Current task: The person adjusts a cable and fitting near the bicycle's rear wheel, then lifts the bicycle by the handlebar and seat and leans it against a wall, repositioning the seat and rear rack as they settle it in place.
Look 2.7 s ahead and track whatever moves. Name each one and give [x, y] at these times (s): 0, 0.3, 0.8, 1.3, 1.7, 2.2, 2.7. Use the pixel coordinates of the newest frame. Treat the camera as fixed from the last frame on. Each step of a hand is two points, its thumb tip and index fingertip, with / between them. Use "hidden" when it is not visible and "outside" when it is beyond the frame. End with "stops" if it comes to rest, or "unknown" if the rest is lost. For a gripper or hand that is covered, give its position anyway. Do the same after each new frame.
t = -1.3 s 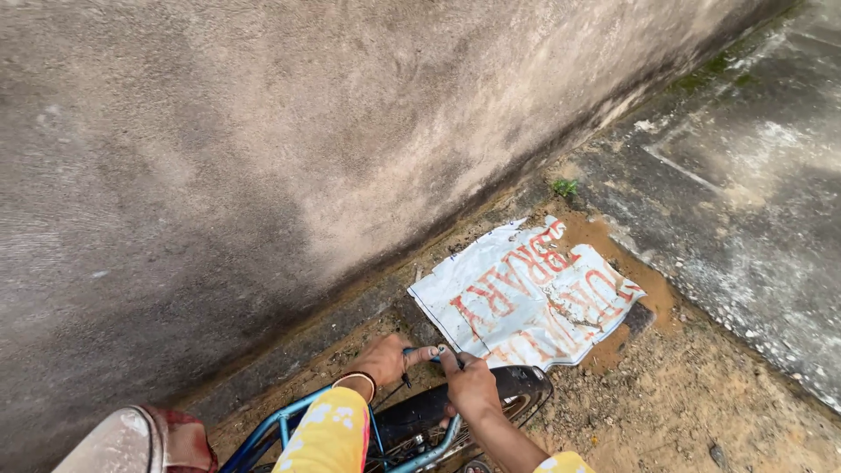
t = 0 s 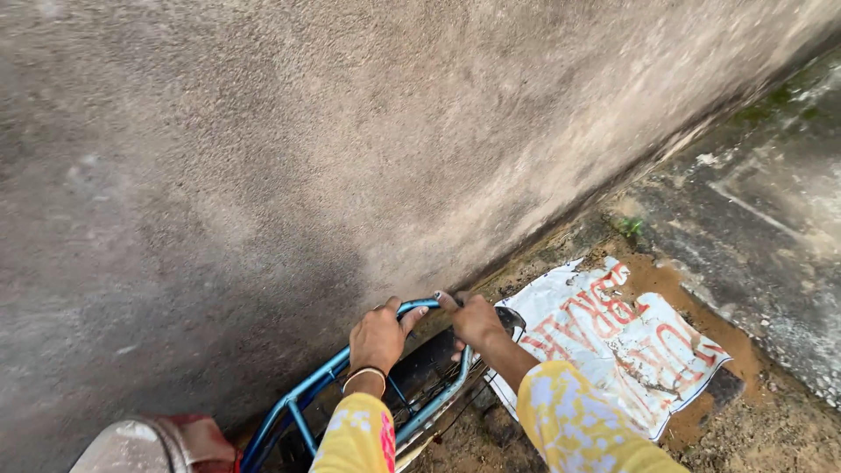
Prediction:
blue bicycle with rear rack: [302, 427] [301, 428] outside outside outside outside outside
left hand: [425, 306]/[402, 306] [417, 302]/[396, 303] [366, 369]/[326, 339] [353, 430]/[284, 386] [360, 441]/[284, 397] [355, 449]/[290, 402] outside/[268, 426]
right hand: [439, 286]/[450, 296] [439, 287]/[459, 289] [439, 291]/[458, 290] [443, 349]/[443, 284] [456, 368]/[447, 287] [460, 360]/[454, 294] [372, 431]/[344, 344]

